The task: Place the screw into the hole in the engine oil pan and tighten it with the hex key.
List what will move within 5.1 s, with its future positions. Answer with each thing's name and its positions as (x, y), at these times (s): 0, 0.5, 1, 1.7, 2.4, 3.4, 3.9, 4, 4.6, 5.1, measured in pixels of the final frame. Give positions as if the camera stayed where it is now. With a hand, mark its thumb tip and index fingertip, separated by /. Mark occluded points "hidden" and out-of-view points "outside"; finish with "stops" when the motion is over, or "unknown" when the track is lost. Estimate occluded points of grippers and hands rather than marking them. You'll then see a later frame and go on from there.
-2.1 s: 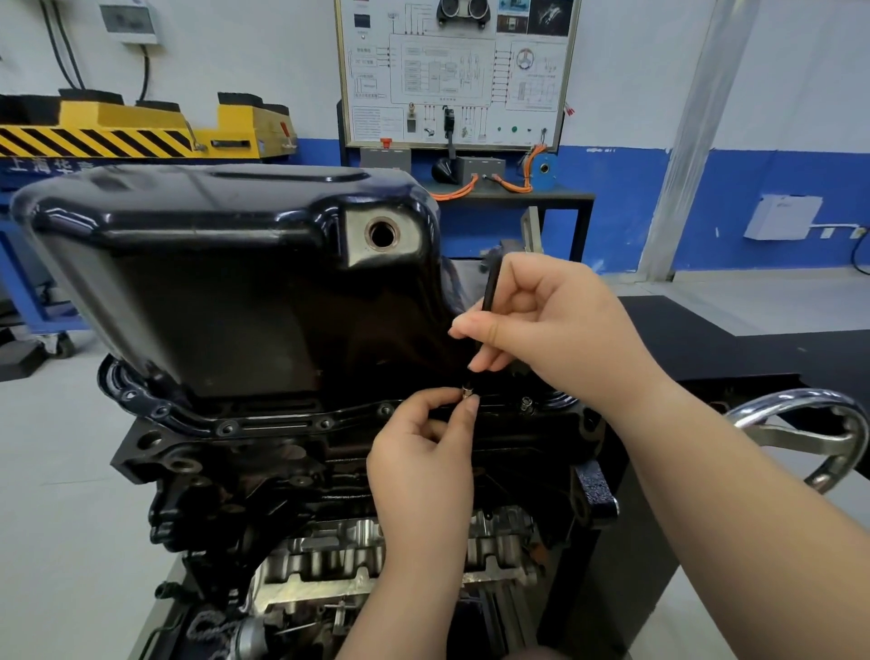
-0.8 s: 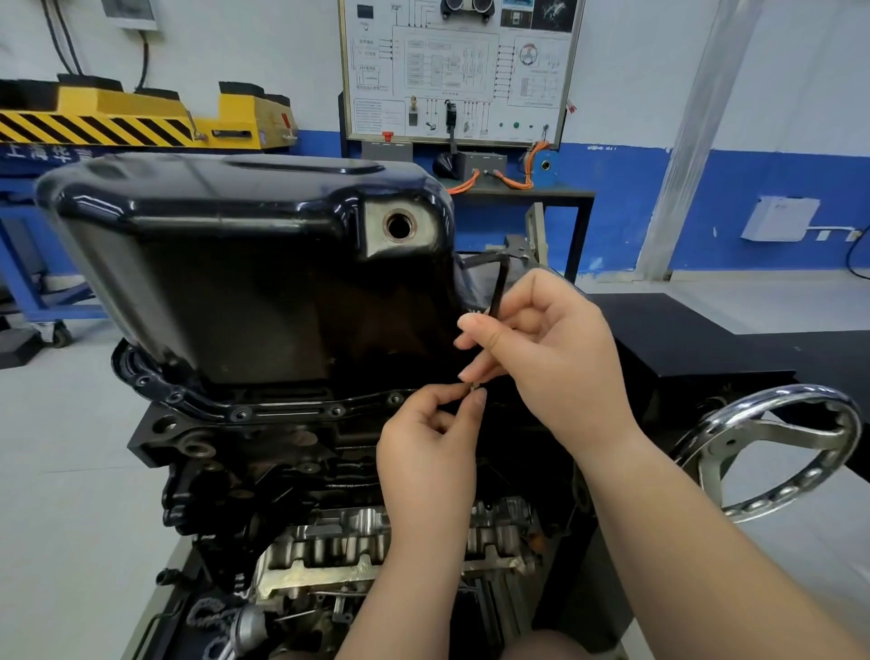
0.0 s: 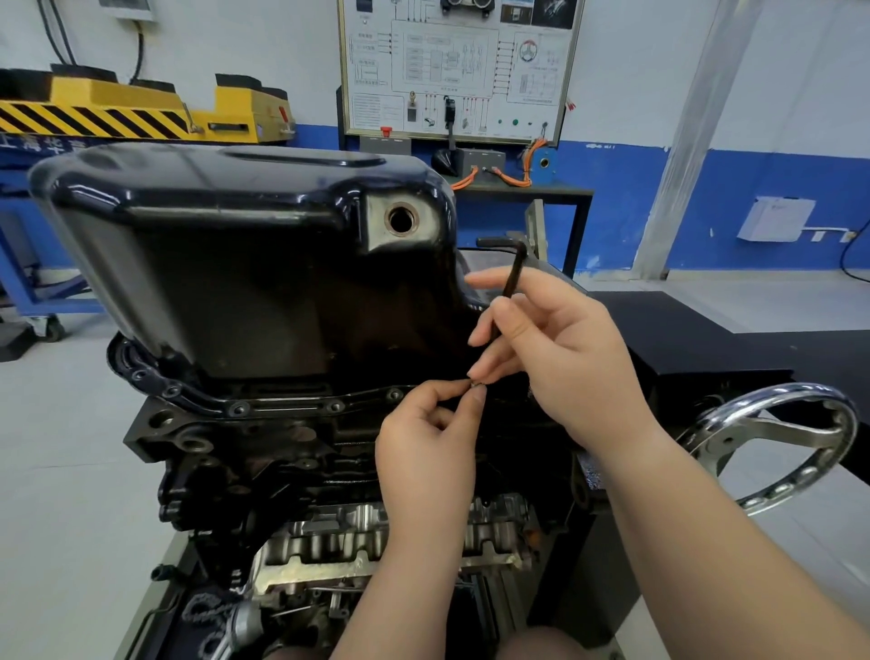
left hand: (480, 380)/(483, 387) (481, 381)/(484, 386) (480, 380)/(483, 385) (485, 378)/(480, 380) (485, 381)/(480, 383) (484, 395)/(479, 388) (483, 406)/(478, 387) stops
right hand: (491, 301)/(464, 280) (484, 297)/(466, 280) (466, 300)/(477, 292) (491, 285)/(475, 246) (485, 290)/(459, 278) (482, 297)/(461, 276) (481, 290)/(476, 285) (488, 288)/(463, 269) (488, 290)/(466, 279) (495, 291)/(470, 265)

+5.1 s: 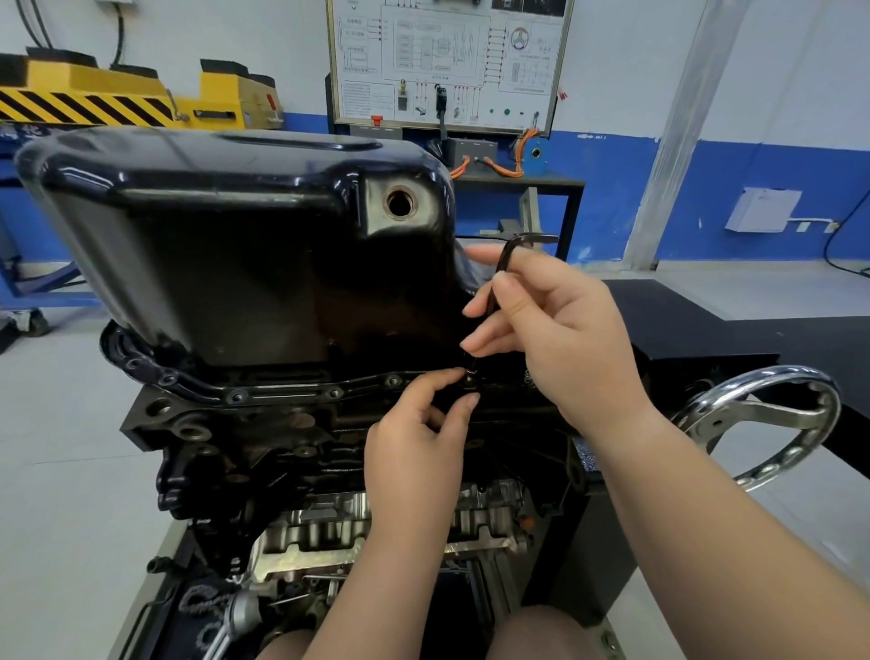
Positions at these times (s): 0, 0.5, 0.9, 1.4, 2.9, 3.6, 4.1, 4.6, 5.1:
black L-shaped hex key: (498, 282) (499, 282) (502, 282) (497, 283) (547, 284) (460, 446) (518, 435) (492, 445) (520, 345)
silver socket-head screw: hidden hidden hidden hidden hidden (416, 464) (453, 422) (436, 409) (371, 370)
left hand: (478, 394)/(474, 372) (477, 397)/(471, 372) (476, 397)/(466, 369) (474, 397)/(466, 369) (439, 388)/(452, 366) (390, 380)/(451, 405) (435, 433)/(454, 417) (445, 426)/(450, 394) (384, 378)/(378, 356)
right hand: (492, 276)/(467, 250) (490, 275)/(473, 259) (466, 288)/(497, 303) (489, 287)/(459, 268) (546, 263)/(524, 275) (411, 470)/(392, 450) (473, 425)/(456, 412) (459, 424)/(436, 421) (530, 304)/(474, 325)

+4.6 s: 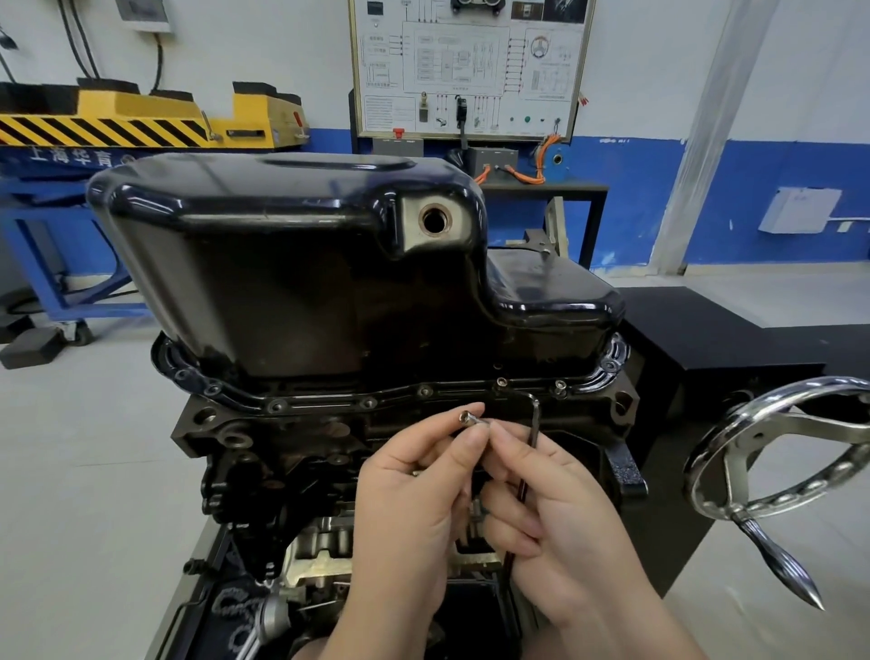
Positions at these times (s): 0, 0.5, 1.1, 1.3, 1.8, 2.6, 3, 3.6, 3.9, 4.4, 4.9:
black L-shaped hex key: (529, 456) (559, 357) (515, 346) (511, 347) (462, 314) (448, 291) (446, 294) (442, 304) (448, 307) (445, 303) (457, 309)
silver socket-head screw: (472, 419) (407, 381) (422, 374) (424, 376) (427, 376) (423, 382) (425, 373) (419, 384) stops
left hand: (483, 437)/(485, 404) (419, 388)/(414, 366) (429, 378)/(421, 365) (431, 378)/(421, 366) (435, 379)/(432, 368) (412, 377)/(415, 367) (434, 365)/(436, 366) (431, 402)/(429, 383) (436, 418)/(429, 379) (437, 449)/(425, 383) (435, 449)/(424, 379)
right hand: (496, 434)/(472, 431) (568, 317)/(511, 337) (553, 304)/(513, 331) (540, 312)/(508, 333) (447, 264)/(455, 307) (423, 252)/(439, 292) (433, 290)/(418, 301) (419, 306)/(430, 314) (432, 321)/(416, 320) (428, 316)/(418, 304) (417, 318)/(439, 325)

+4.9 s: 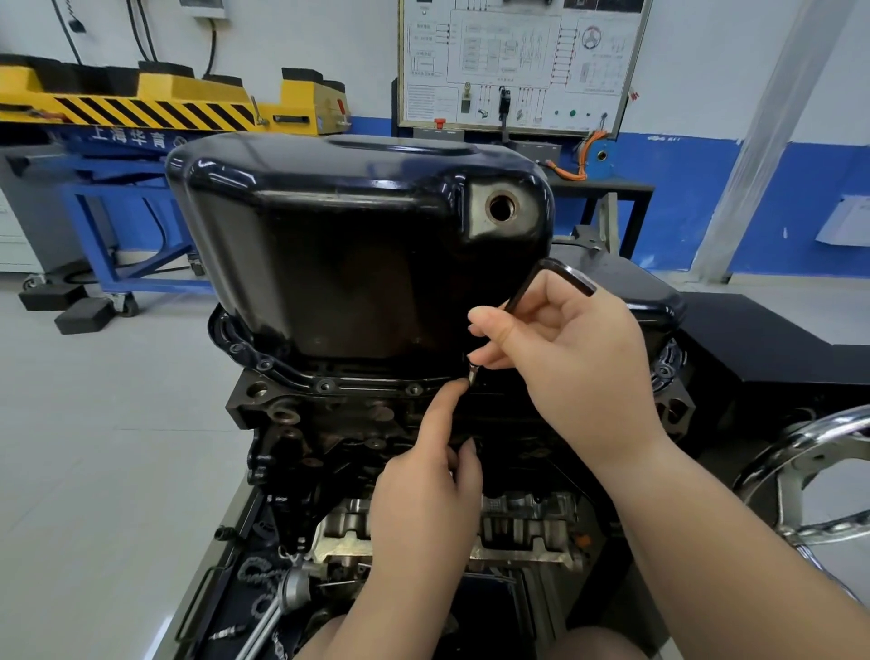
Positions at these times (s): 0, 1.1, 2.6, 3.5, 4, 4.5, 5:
black L-shaped hex key: (515, 301) (504, 290) (497, 291) (512, 301) (505, 306) (493, 302) (516, 304)
left hand: (477, 441)/(473, 370) (457, 389)/(461, 376) (452, 414)/(458, 373) (443, 425)/(455, 374) stops
right hand: (474, 307)/(494, 316) (479, 296)/(484, 305) (491, 291)/(464, 273) (476, 309)/(498, 314) (465, 319)/(488, 330) (476, 314)/(471, 315) (501, 315)/(478, 294)

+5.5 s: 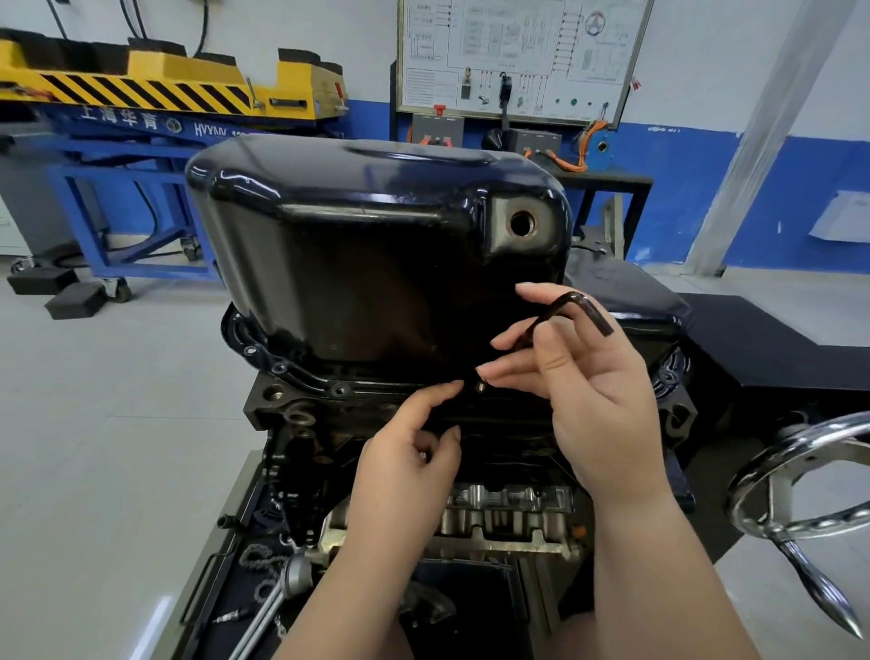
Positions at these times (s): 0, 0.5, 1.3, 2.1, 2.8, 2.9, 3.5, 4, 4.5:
right hand: (536, 324)/(515, 301) (509, 312)/(528, 326) (515, 316)/(519, 317) (511, 323)/(492, 302) (504, 327)/(495, 325) (500, 326)/(510, 337) (500, 324)/(518, 340) (505, 321)/(508, 328) (505, 322)/(489, 322)

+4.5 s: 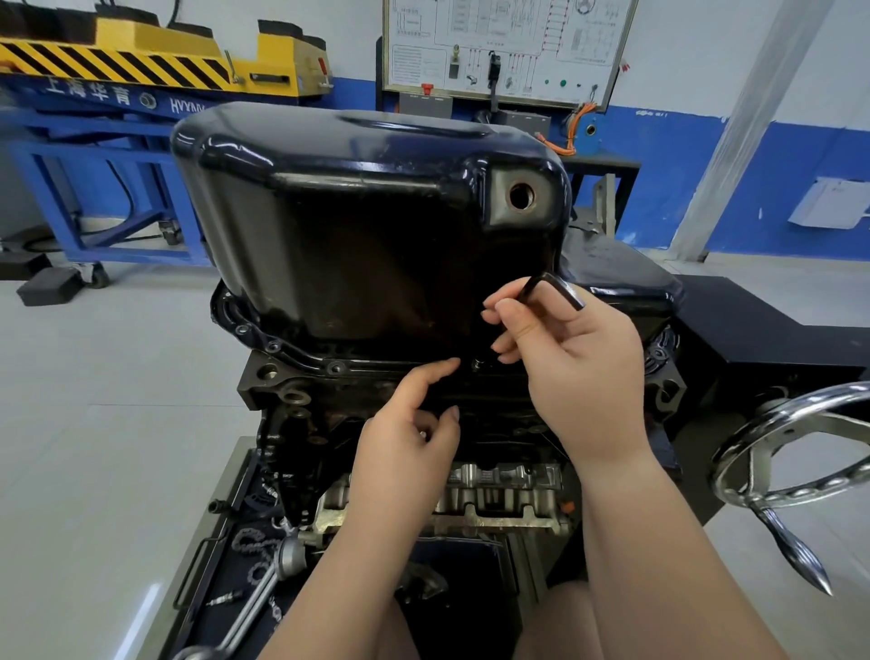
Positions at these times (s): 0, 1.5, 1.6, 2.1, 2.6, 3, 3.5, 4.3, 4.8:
black L-shaped hex key: (523, 295) (425, 427) (424, 428) (476, 393) (513, 368) (554, 357) (597, 359) (497, 287) (470, 300)
silver socket-head screw: hidden (383, 447) (382, 450) (417, 399) (395, 355) (404, 359) (410, 360) (421, 357) (426, 362)
left hand: (456, 409)/(466, 357) (343, 361)/(405, 401) (343, 364)/(405, 407) (395, 388)/(406, 416) (409, 363)/(409, 347) (423, 362)/(412, 346) (429, 360)/(435, 358) (432, 358)/(432, 352) (439, 360)/(439, 360)
right hand: (502, 297)/(488, 295) (364, 484)/(362, 445) (361, 488)/(361, 455) (404, 433)/(415, 389) (450, 374)/(445, 355) (534, 352)/(492, 363) (588, 342)/(527, 356) (476, 267)/(455, 300) (456, 266)/(446, 306)

